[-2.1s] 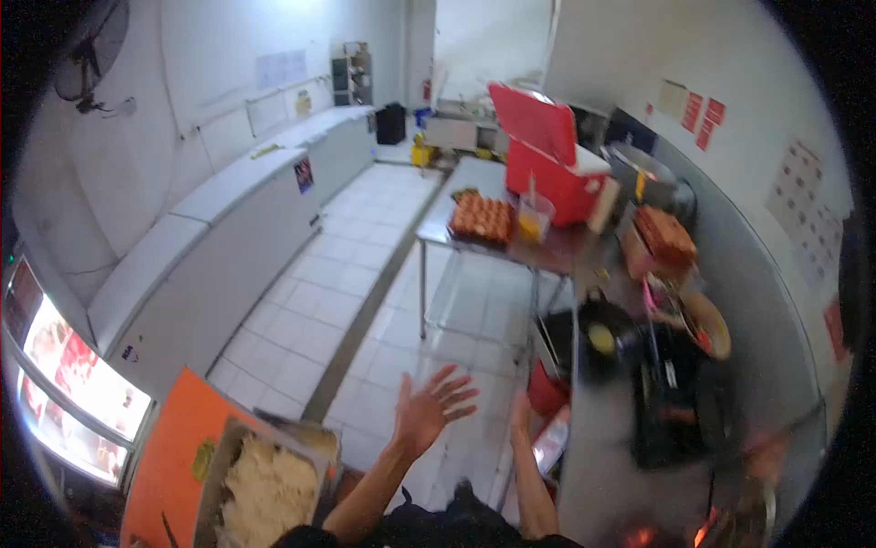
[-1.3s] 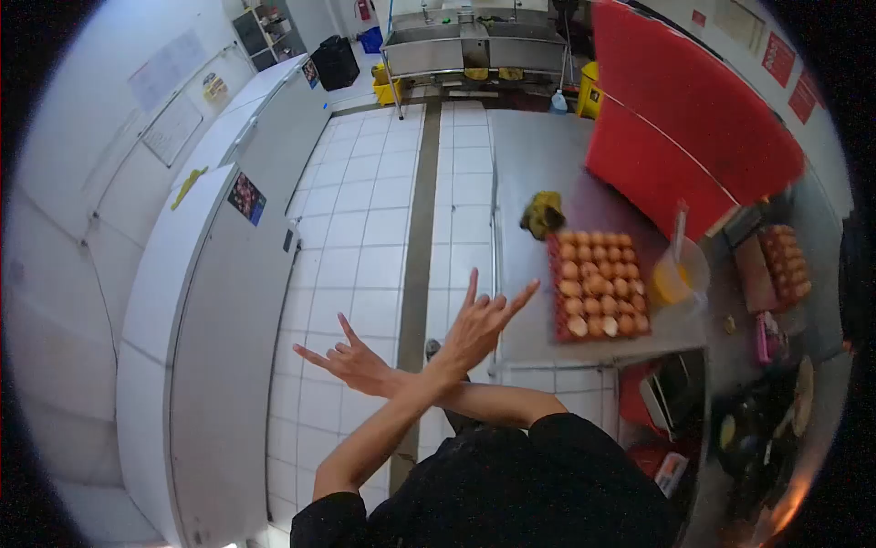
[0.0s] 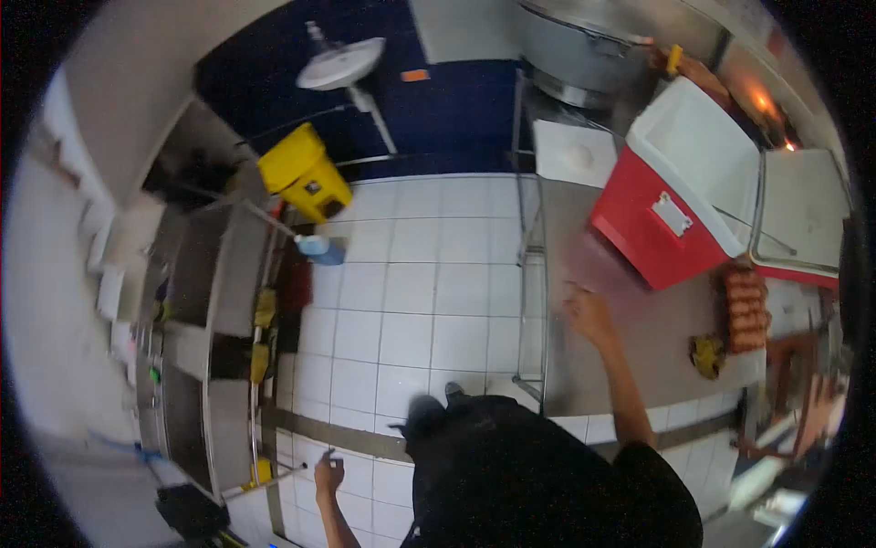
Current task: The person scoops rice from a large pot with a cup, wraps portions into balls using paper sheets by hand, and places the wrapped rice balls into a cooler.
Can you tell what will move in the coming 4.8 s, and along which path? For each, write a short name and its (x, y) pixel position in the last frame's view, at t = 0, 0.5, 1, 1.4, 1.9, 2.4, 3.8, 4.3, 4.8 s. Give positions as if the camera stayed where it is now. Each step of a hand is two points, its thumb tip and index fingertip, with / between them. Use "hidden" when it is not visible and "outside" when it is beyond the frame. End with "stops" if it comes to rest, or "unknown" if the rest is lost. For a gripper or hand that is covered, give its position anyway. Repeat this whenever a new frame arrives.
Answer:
rice portion in white paper wrapper: (579, 155) (579, 155) (581, 144) (593, 145) (592, 150) (596, 164) (576, 169) (580, 146) (626, 64)
left hand: (338, 462)/(333, 452) (428, 169)/(437, 162) (557, 126)/(557, 126) (585, 133)/(586, 133) (580, 134)/(586, 133) (587, 155)/(610, 139) (584, 155)/(587, 156) (572, 133)/(583, 133) (597, 43)/(620, 55)
right hand: (569, 305)/(570, 284) (541, 171)/(550, 163) (578, 161)/(579, 165) (597, 155)/(602, 158) (583, 158)/(580, 162) (590, 176)/(601, 187) (575, 177)/(586, 183) (582, 149)/(588, 161) (619, 48)/(638, 57)

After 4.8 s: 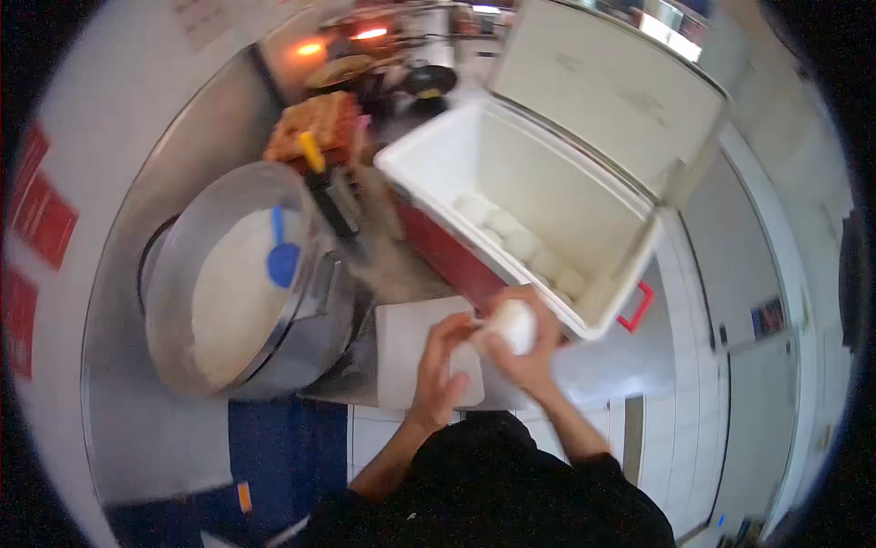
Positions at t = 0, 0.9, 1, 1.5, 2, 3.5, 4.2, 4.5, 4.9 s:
blue plastic scoop: (283, 260) (283, 260) (254, 277) (266, 333) (297, 310) (431, 366) (421, 367) (419, 367) (229, 271)
left hand: (474, 374)/(470, 322) (266, 210)/(249, 188) (232, 239)/(225, 212) (240, 310)/(250, 295) (282, 286)/(289, 285) (447, 372)/(433, 350) (437, 367)/(428, 354) (424, 375)/(413, 361) (283, 317)/(257, 294)
right hand: (484, 330)/(500, 294) (516, 242)/(521, 231) (521, 241)/(527, 230) (600, 267)/(602, 266) (625, 271)/(623, 269) (457, 411)/(451, 395) (458, 406)/(450, 390) (450, 409)/(445, 395) (455, 395)/(447, 385)

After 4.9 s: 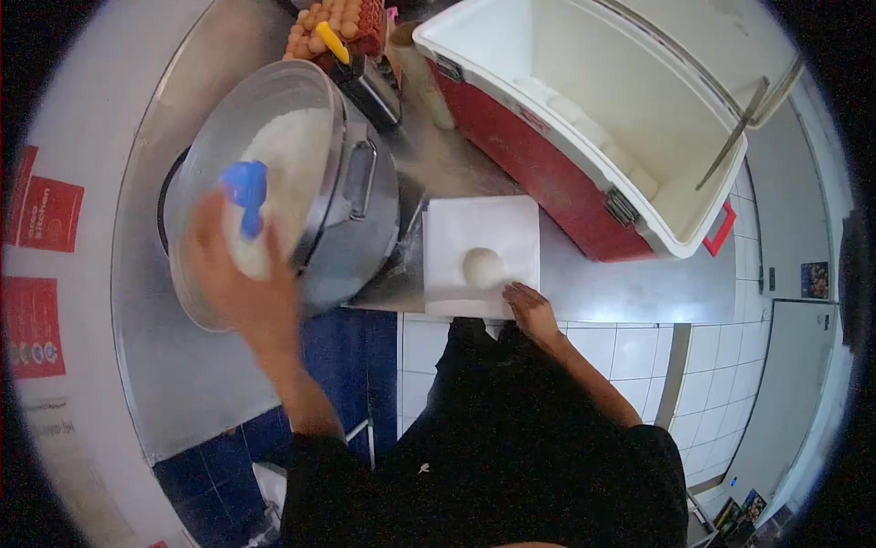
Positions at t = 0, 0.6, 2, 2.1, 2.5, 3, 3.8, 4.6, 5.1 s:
blue plastic scoop: (246, 186) (286, 189) stops
rice portion in white paper wrapper: (482, 264) (479, 266) (488, 268) (499, 269) (477, 262) (465, 280) (478, 280) (535, 224) (592, 95)
left hand: (298, 229)/(260, 206) (452, 263)/(449, 249) (486, 283)/(473, 254) (497, 289)/(482, 247) (467, 260)/(474, 234) (446, 288)/(453, 280) (459, 280)/(463, 268) (494, 243)/(509, 205) (493, 300)/(420, 235)
right hand: (513, 305)/(505, 293) (511, 269)/(520, 269) (503, 274)/(516, 257) (511, 274)/(524, 256) (506, 283)/(499, 278) (495, 306)/(492, 297) (491, 292)/(495, 289) (508, 243)/(559, 181) (582, 107)/(586, 93)

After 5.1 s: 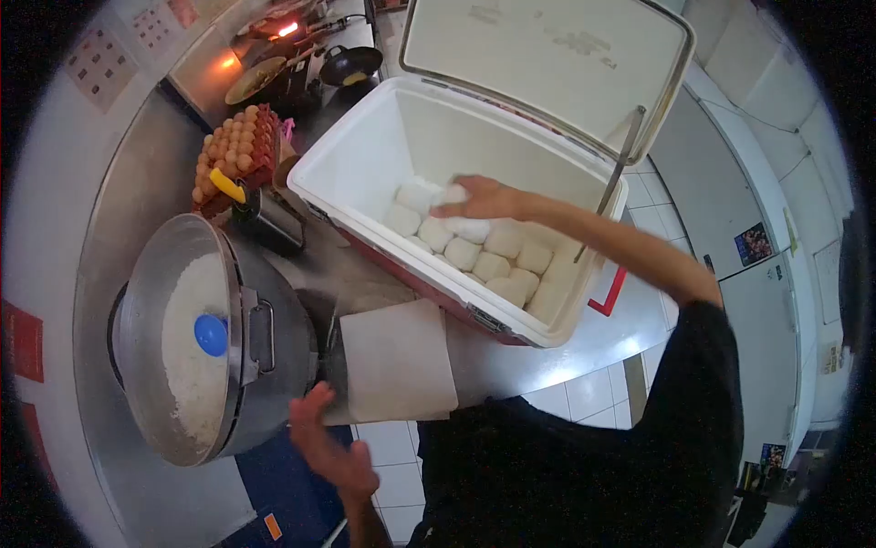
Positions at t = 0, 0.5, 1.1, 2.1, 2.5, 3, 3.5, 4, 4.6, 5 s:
blue plastic scoop: (211, 334) (211, 334) (211, 334) (250, 313) (241, 342) (224, 306) (254, 316) (196, 352) (375, 396) (403, 369)
left hand: (367, 438)/(302, 398) (174, 407)/(166, 389) (237, 313)/(237, 283) (236, 301)/(243, 300) (214, 323)/(230, 326) (199, 302)/(207, 302) (231, 310)/(241, 313) (177, 363)/(191, 379) (360, 396)/(377, 392) (411, 383)/(388, 358)
right hand: (441, 223)/(451, 199) (540, 272)/(524, 269) (536, 297)/(533, 289) (434, 177)/(430, 159) (437, 185)/(432, 171) (452, 198)/(445, 184) (458, 182)/(456, 170) (472, 167)/(468, 157) (427, 430)/(420, 414) (417, 422)/(412, 401)

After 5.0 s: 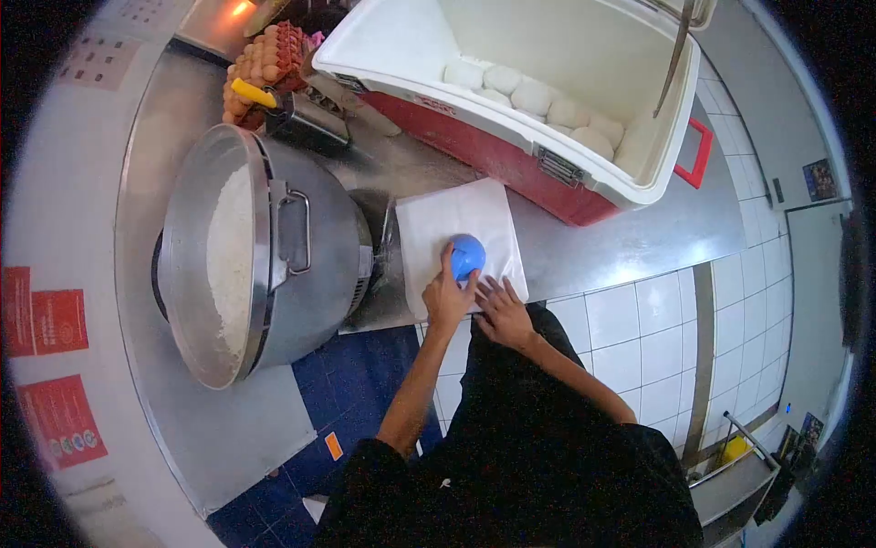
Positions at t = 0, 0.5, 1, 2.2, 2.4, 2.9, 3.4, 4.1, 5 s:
blue plastic scoop: (465, 256) (458, 251) (208, 254) (274, 236) stops
rice portion in white paper wrapper: (458, 240) (458, 240) (462, 250) (472, 257) (466, 248) (464, 277) (485, 256) (478, 253) (587, 118)
left hand: (474, 271)/(448, 244) (464, 264)/(437, 244) (188, 297)/(163, 295) (426, 251)/(423, 247) (426, 242)/(423, 226) (429, 294)/(437, 277) (445, 245)/(444, 240) (447, 266)/(442, 249) (368, 326)/(306, 268)
right hand: (481, 318)/(476, 293) (499, 320)/(487, 296) (495, 292)/(484, 282) (482, 220)/(481, 202) (476, 244)/(470, 237) (487, 294)/(478, 281) (485, 265)/(500, 247) (474, 255)/(480, 250) (559, 107)/(570, 87)

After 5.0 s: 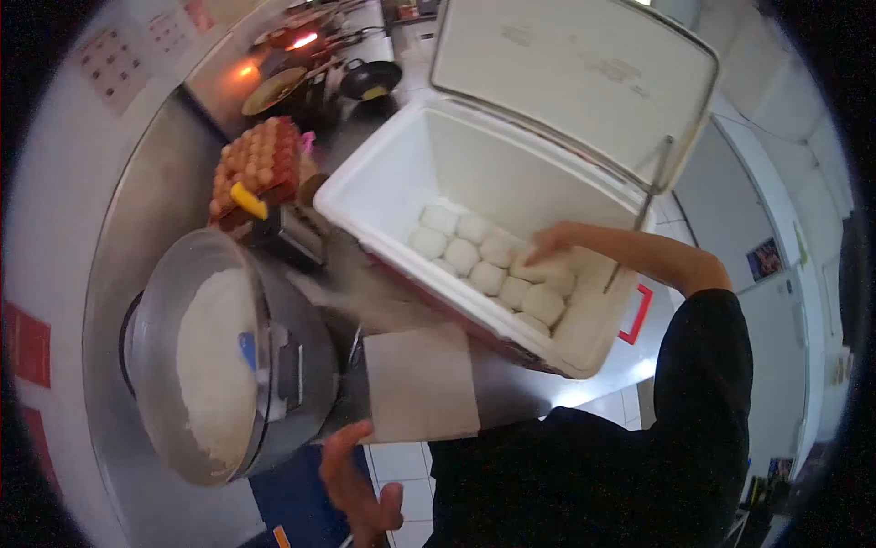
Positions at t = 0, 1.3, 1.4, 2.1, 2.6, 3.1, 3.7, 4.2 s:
blue plastic scoop: (248, 349) (219, 352) (227, 356) (261, 357) (265, 387) (281, 439) (433, 389) (430, 398)
left hand: (388, 481)/(328, 430) (205, 356)/(204, 339) (214, 356)/(214, 343) (248, 353)/(258, 352) (236, 376)/(254, 384) (272, 436)/(299, 441) (442, 406)/(420, 384) (422, 429)/(427, 438)
right hand: (524, 263)/(534, 239) (371, 261)/(373, 241) (381, 264)/(376, 238) (383, 261)/(377, 237) (387, 259)/(377, 233) (422, 387)/(423, 377) (462, 442)/(456, 431) (467, 436)/(460, 429)

